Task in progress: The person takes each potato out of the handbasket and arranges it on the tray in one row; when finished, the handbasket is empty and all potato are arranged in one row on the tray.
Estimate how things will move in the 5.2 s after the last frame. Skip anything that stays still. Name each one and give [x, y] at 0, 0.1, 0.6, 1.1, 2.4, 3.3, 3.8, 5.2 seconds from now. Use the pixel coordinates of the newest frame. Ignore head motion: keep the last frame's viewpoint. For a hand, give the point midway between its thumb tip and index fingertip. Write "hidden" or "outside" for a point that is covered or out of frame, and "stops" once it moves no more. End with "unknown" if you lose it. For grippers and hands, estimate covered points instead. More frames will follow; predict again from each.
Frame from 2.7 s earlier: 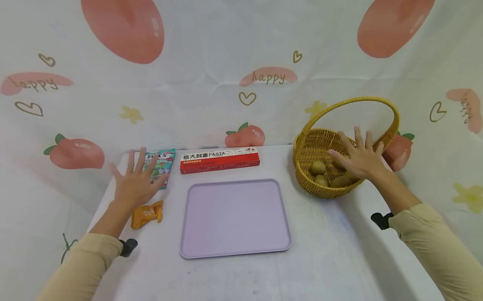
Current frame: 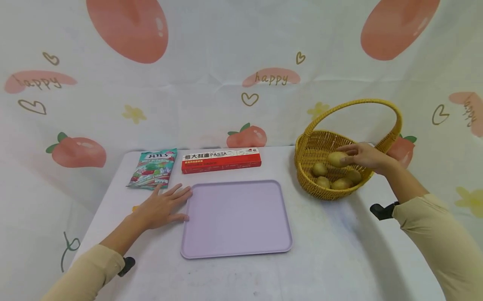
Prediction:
large oval yellow potato: [337, 159] [335, 160] [316, 169] [267, 182] [201, 190] stops
right hand: [338, 156] [336, 157] [315, 166] [264, 180] [199, 186] [265, 182] [335, 156] [347, 166]

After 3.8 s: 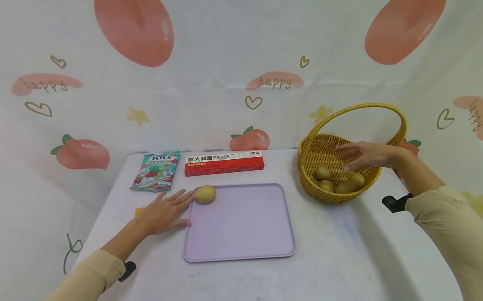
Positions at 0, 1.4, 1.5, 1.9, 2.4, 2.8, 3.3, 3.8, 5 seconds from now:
small yellow potato: [356, 181] [355, 180] [354, 180] [353, 178] [345, 167] [327, 168] [280, 182] [240, 198] [221, 195]
right hand: [338, 159] [351, 169] unknown

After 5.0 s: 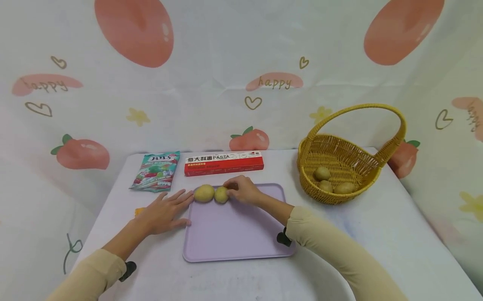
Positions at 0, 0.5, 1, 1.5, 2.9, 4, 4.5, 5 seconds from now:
large brownish potato: [345, 188] [345, 188] [345, 188] [345, 188] [344, 187] [304, 180] [262, 191] [246, 193]
right hand: [222, 191] [242, 189] [310, 174] [339, 174] [341, 185] [303, 180] [261, 190] [244, 190]

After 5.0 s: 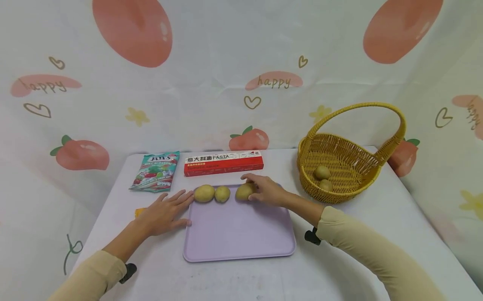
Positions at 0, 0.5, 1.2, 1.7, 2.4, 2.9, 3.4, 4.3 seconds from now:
small round potato: [322, 172] [322, 172] [322, 172] [322, 172] [322, 172] [322, 172] [317, 173] [306, 174]
right hand: [244, 189] [238, 194] [269, 191] [316, 174] [324, 165] unknown

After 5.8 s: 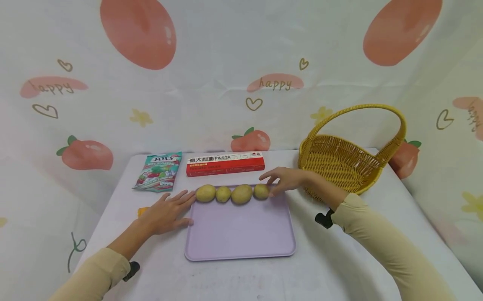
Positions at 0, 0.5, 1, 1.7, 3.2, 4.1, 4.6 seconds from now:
small tapered potato: [326, 186] [326, 186] [326, 186] [326, 186] [327, 185] [305, 184] [284, 193]
right hand: [263, 188] [297, 179] [324, 174] [322, 182] [324, 184] [303, 182] [282, 190]

